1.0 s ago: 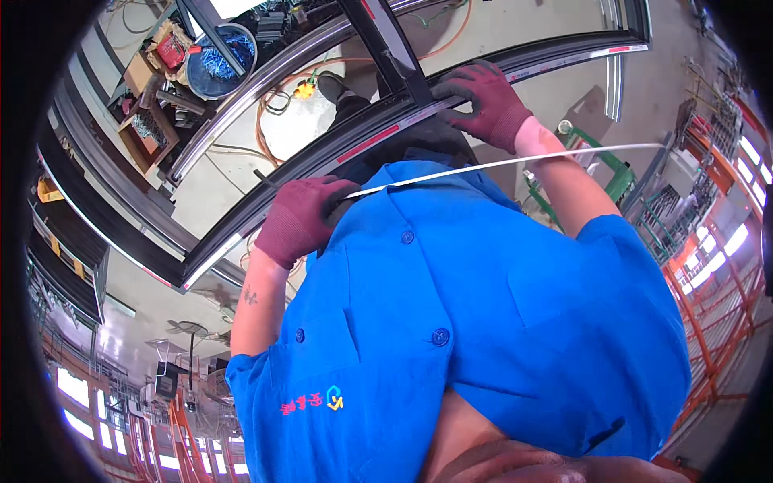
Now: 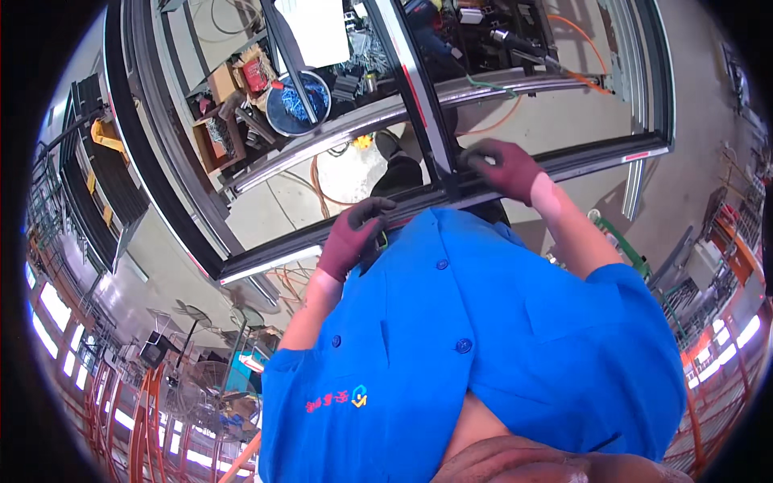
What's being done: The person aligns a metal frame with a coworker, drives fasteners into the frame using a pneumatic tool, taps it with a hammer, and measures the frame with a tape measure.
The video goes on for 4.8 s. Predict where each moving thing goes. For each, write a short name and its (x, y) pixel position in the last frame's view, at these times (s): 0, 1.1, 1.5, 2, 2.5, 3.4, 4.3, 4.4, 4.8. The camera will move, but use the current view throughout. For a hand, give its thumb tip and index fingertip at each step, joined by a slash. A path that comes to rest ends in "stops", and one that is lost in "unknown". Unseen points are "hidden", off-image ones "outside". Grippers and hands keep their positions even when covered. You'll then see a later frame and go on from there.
green and black tape measure: (378, 237) (412, 208) (407, 200) (406, 196) (406, 196) (396, 196) (388, 214) (399, 225) (467, 239)
hammer with metal shaft and black grip: hidden (444, 78) (508, 181) (634, 172) (487, 207) (476, 225) (450, 90) (444, 87) hidden
left hand: (385, 219)/(392, 207) (424, 183)/(432, 184) (417, 197)/(429, 182) (415, 195)/(420, 180) (415, 190)/(422, 179) (408, 189)/(416, 179) (399, 191)/(398, 158) (415, 209)/(417, 162) (479, 234)/(475, 176)
right hand: (470, 165)/(465, 159) (452, 95)/(453, 89) (530, 230)/(519, 226) (603, 213)/(598, 190) (513, 246)/(504, 248) (512, 248)/(503, 255) (477, 106)/(480, 84) (464, 138)/(464, 118) (461, 239)/(455, 221)

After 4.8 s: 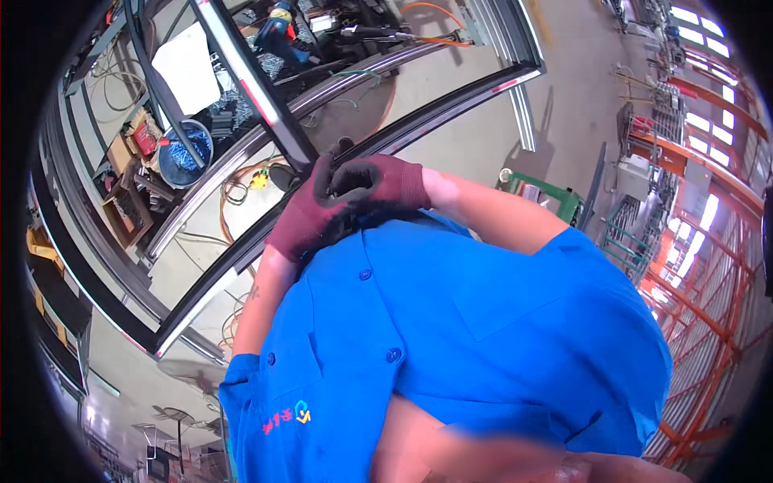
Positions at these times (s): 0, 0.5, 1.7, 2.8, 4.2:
green and black tape measure: (351, 208) (304, 261) (272, 227) (342, 253) (418, 147)
left hand: (359, 196)/(340, 147) (315, 231)/(307, 223) (296, 210)/(279, 221) (354, 242)/(346, 231) (225, 261)/(236, 255)
right hand: (342, 207)/(335, 197) (530, 52)/(524, 52) (539, 52)/(534, 55) (509, 10)/outside (392, 144)/(387, 135)

